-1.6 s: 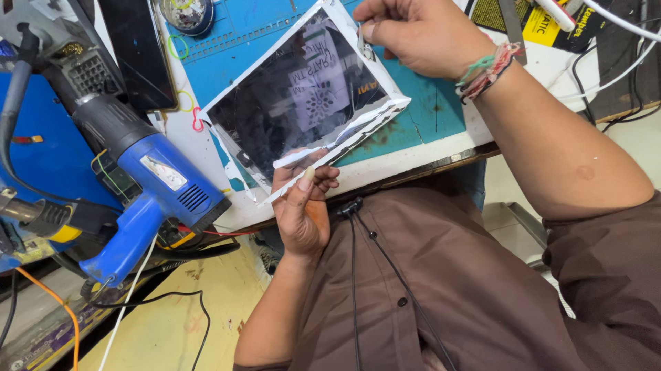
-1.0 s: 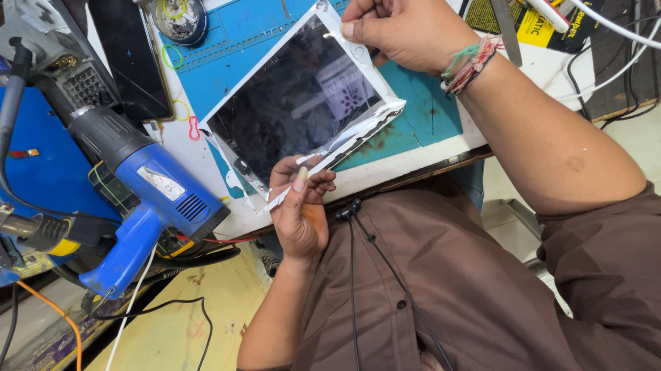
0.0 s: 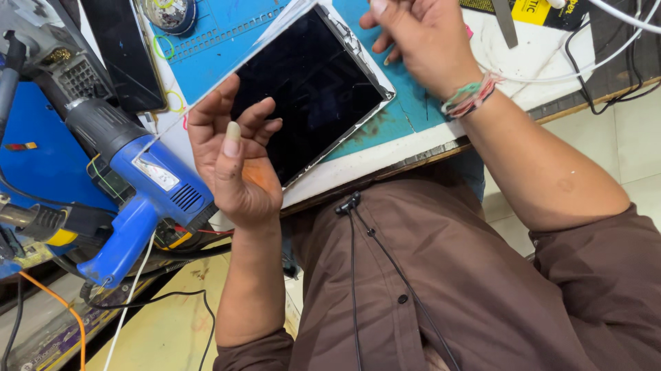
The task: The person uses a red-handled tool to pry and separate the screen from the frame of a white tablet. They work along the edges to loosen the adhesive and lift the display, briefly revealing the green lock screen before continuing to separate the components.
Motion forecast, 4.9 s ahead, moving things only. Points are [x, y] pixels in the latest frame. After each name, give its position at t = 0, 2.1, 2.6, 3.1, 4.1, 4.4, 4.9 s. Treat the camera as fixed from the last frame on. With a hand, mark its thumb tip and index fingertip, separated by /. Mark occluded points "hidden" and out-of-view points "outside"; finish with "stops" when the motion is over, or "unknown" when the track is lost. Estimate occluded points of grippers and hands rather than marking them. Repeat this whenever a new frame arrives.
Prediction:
cracked touchscreen glass with white border: [229, 49] hidden hidden [214, 29] stops
right hand: [380, 4]/[374, 14] [366, 36]/[368, 28] [369, 34]/[375, 23] [379, 77]/[384, 61] [415, 97]/[412, 71] [397, 71]/[395, 42] outside

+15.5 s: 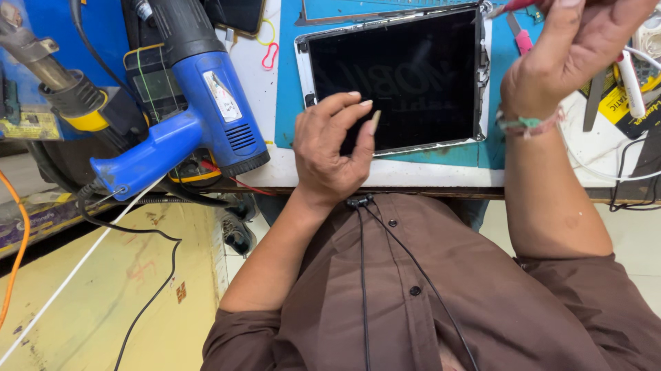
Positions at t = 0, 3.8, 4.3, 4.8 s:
left hand: [371, 123]/[366, 103] [315, 128]/[308, 134] stops

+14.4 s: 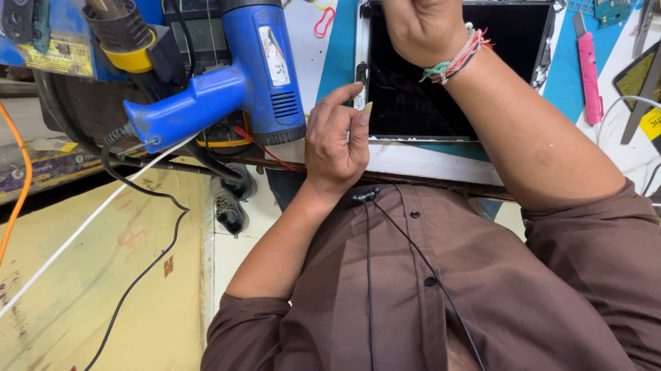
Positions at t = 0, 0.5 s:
left hand: [368, 112]/[358, 121] [375, 112]/[364, 108]

